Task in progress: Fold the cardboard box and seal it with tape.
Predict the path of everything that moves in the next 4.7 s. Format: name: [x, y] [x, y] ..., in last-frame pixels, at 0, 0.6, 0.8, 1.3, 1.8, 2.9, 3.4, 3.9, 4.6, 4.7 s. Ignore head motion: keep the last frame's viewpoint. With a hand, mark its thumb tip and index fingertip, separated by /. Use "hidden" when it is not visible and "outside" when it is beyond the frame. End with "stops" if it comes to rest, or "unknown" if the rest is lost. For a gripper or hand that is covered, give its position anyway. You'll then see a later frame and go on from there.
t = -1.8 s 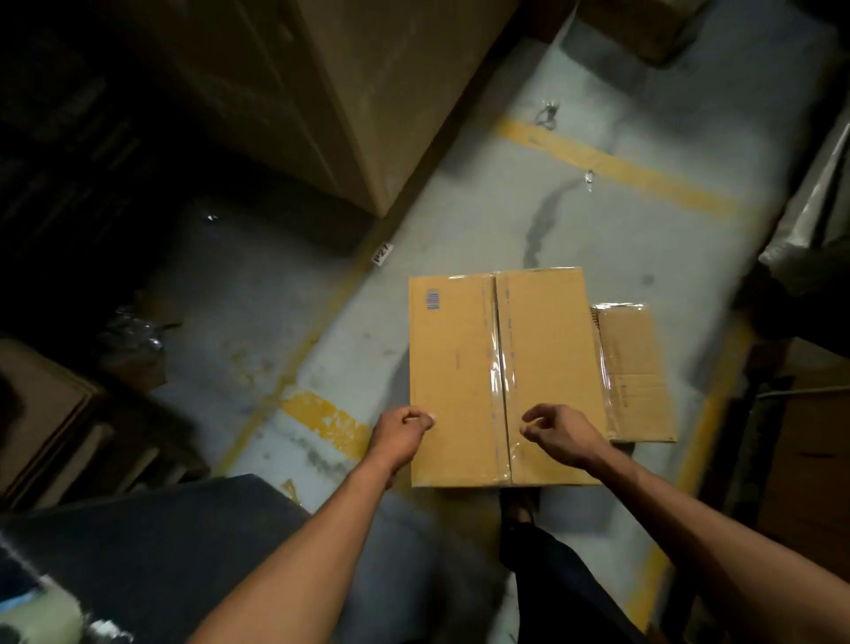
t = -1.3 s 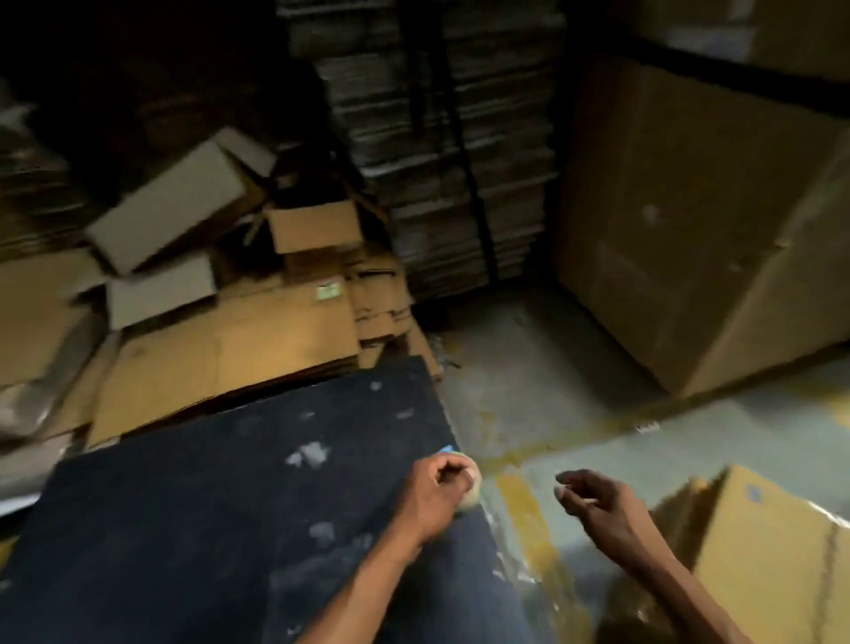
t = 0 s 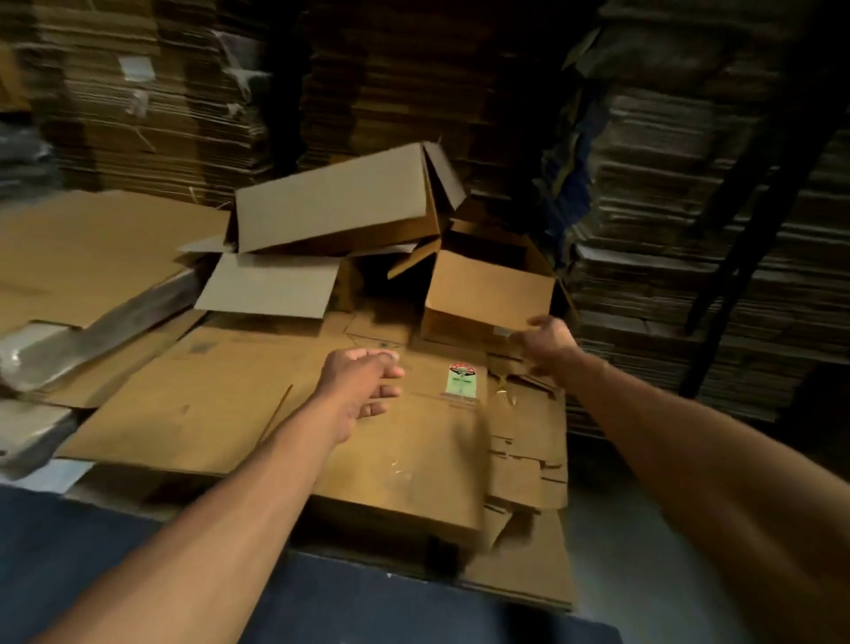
brown cardboard box with worn flaps: [486, 289] [482, 294] [479, 291] [452, 335] [331, 387] outside outside outside outside outside
left hand: [392, 355]/[398, 354] [439, 372]/[440, 370] [447, 356]/[446, 355] [369, 241]/[379, 296] [7, 329]/[10, 291] unknown
right hand: [508, 336]/[520, 327] [544, 310]/[541, 316] [544, 291]/[537, 295] [478, 278]/[485, 287] outside unknown

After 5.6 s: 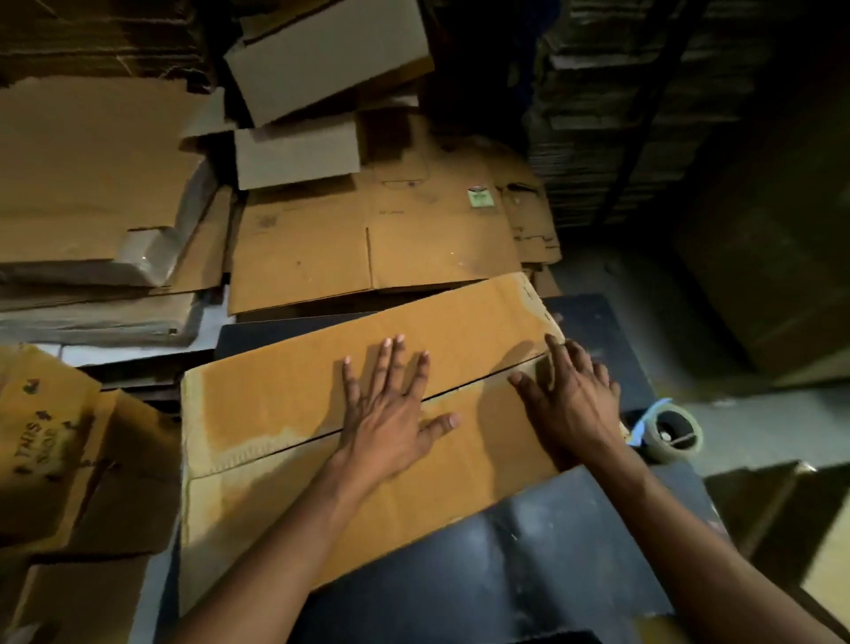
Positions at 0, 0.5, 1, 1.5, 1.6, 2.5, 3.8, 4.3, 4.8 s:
brown cardboard box with worn flaps: [365, 445] [427, 440] [516, 432] [513, 442] [508, 448] [526, 456] [458, 438] [445, 442] [405, 470]
blue tape dispenser with clear tape roll: [667, 430] [667, 432] [697, 400] [614, 325] [566, 337] [409, 414] [387, 439] [367, 449] [376, 445]
left hand: [455, 411]/[420, 346] [542, 376]/[511, 343] [605, 369]/[564, 341] [548, 435]/[479, 375] [471, 455]/[400, 396] [337, 423]/[363, 422] [292, 478]/[298, 479] [299, 472]/[308, 482] [258, 480]/[254, 448]
right hand: [515, 373]/[550, 334] [678, 425]/[643, 396] [705, 384]/[697, 374] [632, 341]/[614, 286] [584, 359]/[563, 306] [428, 447]/[394, 376] [402, 459]/[379, 419] [374, 478]/[322, 434] [383, 476]/[337, 437]

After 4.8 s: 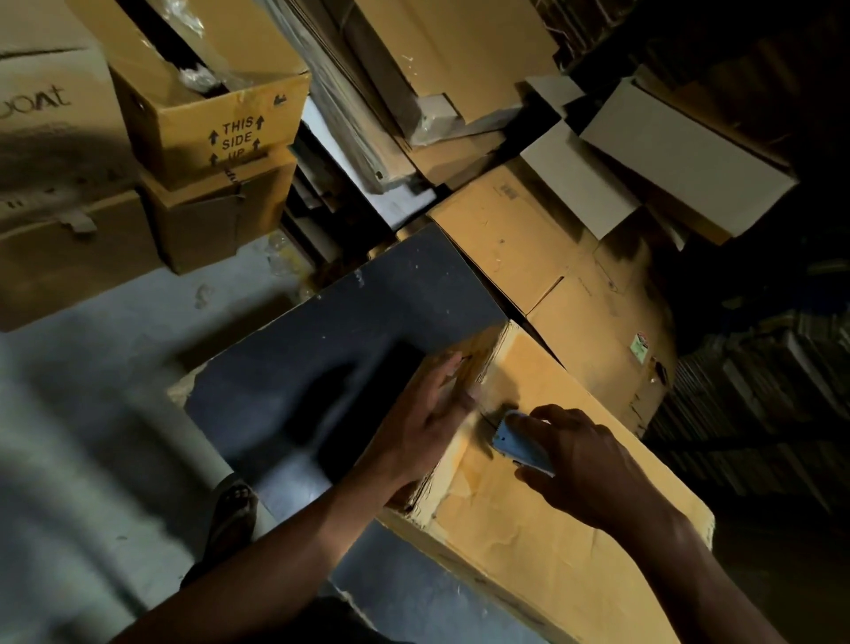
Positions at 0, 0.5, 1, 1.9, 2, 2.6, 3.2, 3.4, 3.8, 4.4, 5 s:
brown cardboard box with worn flaps: [545, 491] [576, 526] [611, 553] [597, 545] [600, 547] [591, 539] [589, 539] [592, 538] [576, 529] [546, 522] [558, 525]
blue tape dispenser with clear tape roll: [525, 446] [579, 473] [633, 540] [601, 521] [600, 519] [596, 517] [623, 542] [662, 575] [655, 573] [601, 547] [654, 587]
left hand: [478, 386]/[470, 356] [498, 486]/[505, 396] [513, 504]/[514, 403] [550, 544]/[511, 470] [561, 534]/[517, 467] [556, 528]/[522, 462] [559, 561]/[562, 474] [567, 567]/[563, 476] outside/[615, 535] [526, 553]/[543, 468] [549, 577]/[551, 470]
right hand: [514, 473]/[506, 410] [581, 509]/[557, 429] [630, 560]/[615, 495] [613, 527]/[596, 479] [613, 526]/[595, 478] [610, 529]/[591, 480] [640, 548]/[617, 505] [670, 586]/[646, 538] [664, 580]/[647, 533] [615, 559]/[594, 516] [660, 600]/[645, 542]

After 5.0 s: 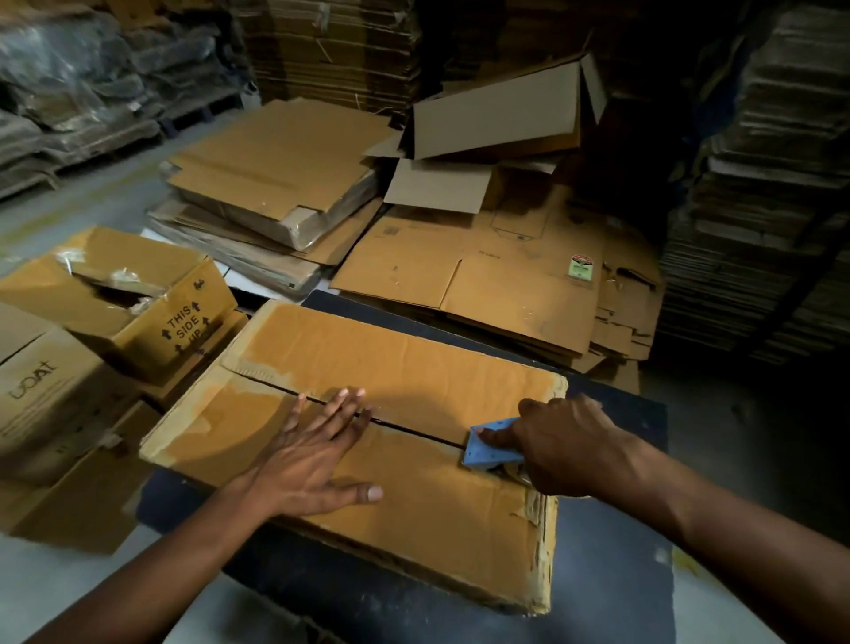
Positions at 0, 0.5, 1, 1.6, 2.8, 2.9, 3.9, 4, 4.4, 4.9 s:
brown cardboard box with worn flaps: [379, 441] [382, 448] [374, 443] [374, 437] [401, 441] [407, 443] [473, 459] [477, 463] [443, 458] [444, 452]
blue tape dispenser with clear tape roll: [495, 449] [496, 455] [517, 468] [555, 474] [608, 507] [587, 498] [610, 536] [628, 542] stops
left hand: [381, 488]/[369, 402] [422, 519]/[416, 434] [500, 543]/[476, 438] [572, 574]/[539, 449] [582, 554]/[590, 469] [586, 552]/[580, 472] [587, 405]/[578, 377] [586, 402]/[578, 379] [582, 395]/[575, 381] [580, 395]/[574, 383]
right hand: [506, 458]/[467, 413] [502, 455]/[472, 422] [526, 457]/[515, 437] [595, 480]/[558, 446] [651, 512]/[611, 488] [628, 512]/[601, 483] [622, 495]/[621, 505] [636, 456]/[621, 461] [562, 452]/[549, 446] [567, 452]/[561, 445]

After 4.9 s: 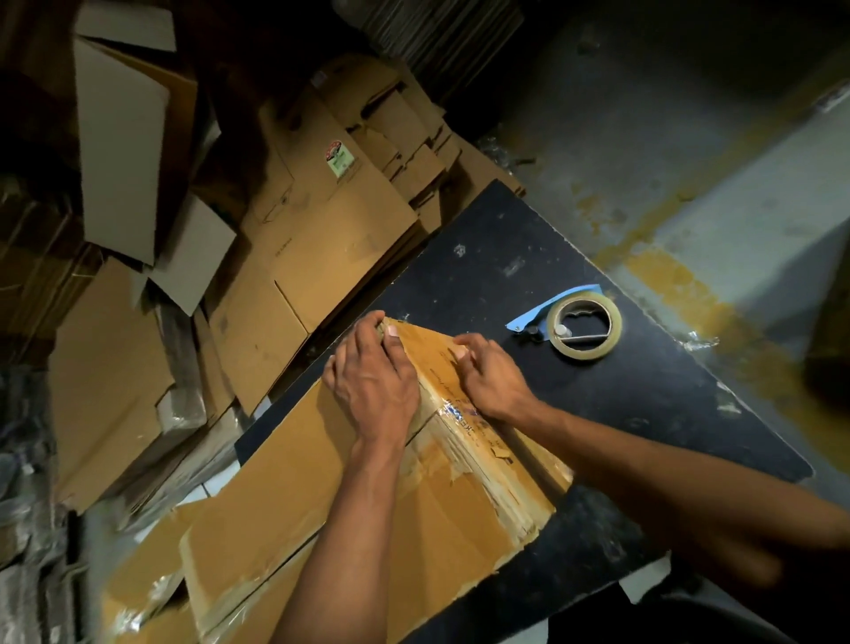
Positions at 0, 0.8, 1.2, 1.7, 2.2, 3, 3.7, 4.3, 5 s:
brown cardboard box with worn flaps: [379, 491] [212, 635] [259, 579] [269, 587] [279, 587] [328, 547] [305, 565] [332, 533] [317, 534]
left hand: [387, 329]/[381, 317] outside [178, 629]/[208, 590] [198, 623]/[239, 574] [165, 629]/[157, 598] [429, 616]/[338, 523] [377, 617]/[338, 517] [224, 568]/[208, 521] [273, 565]/[240, 519]
right hand: [454, 350]/[452, 343] outside/[140, 606] [166, 602]/[174, 542] [162, 607]/[173, 543] [209, 561]/[219, 508] [354, 394]/[348, 345] [347, 541]/[347, 407] [301, 503]/[298, 422] [359, 418]/[356, 348]

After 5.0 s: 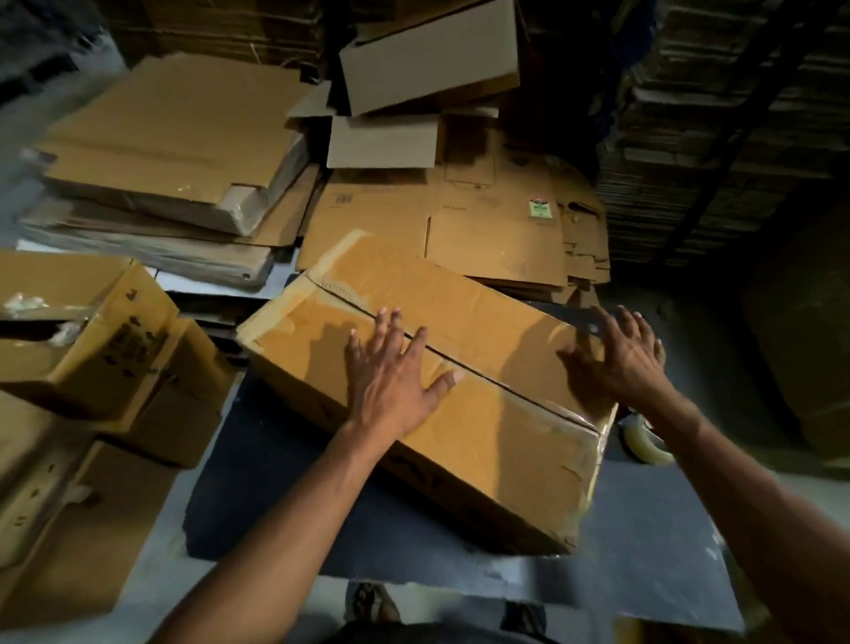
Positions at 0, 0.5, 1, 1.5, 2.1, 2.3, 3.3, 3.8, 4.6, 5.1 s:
brown cardboard box with worn flaps: [438, 385] [479, 369] [493, 361] [510, 363] [503, 366] [503, 366] [503, 366] [504, 367] [527, 384] [512, 373]
blue tape dispenser with clear tape roll: [647, 440] [647, 440] [658, 432] [663, 472] [729, 461] [699, 446] [579, 458] [563, 459] [562, 464] [623, 439]
left hand: [458, 368]/[418, 321] [445, 368]/[402, 341] [592, 463]/[586, 408] [645, 457]/[621, 417] [726, 424]/[712, 433] [657, 439]/[669, 442] [422, 503]/[418, 512] [441, 497]/[447, 515] [545, 521]/[489, 482] [496, 488]/[489, 455]
right hand: [566, 345]/[593, 309] [613, 401]/[622, 400] [666, 426]/[665, 390] [671, 465]/[675, 446] [735, 498]/[730, 430] [713, 478]/[694, 396] [598, 463]/[543, 446] [581, 444]/[523, 452] [599, 442]/[525, 452] [643, 428]/[584, 430]

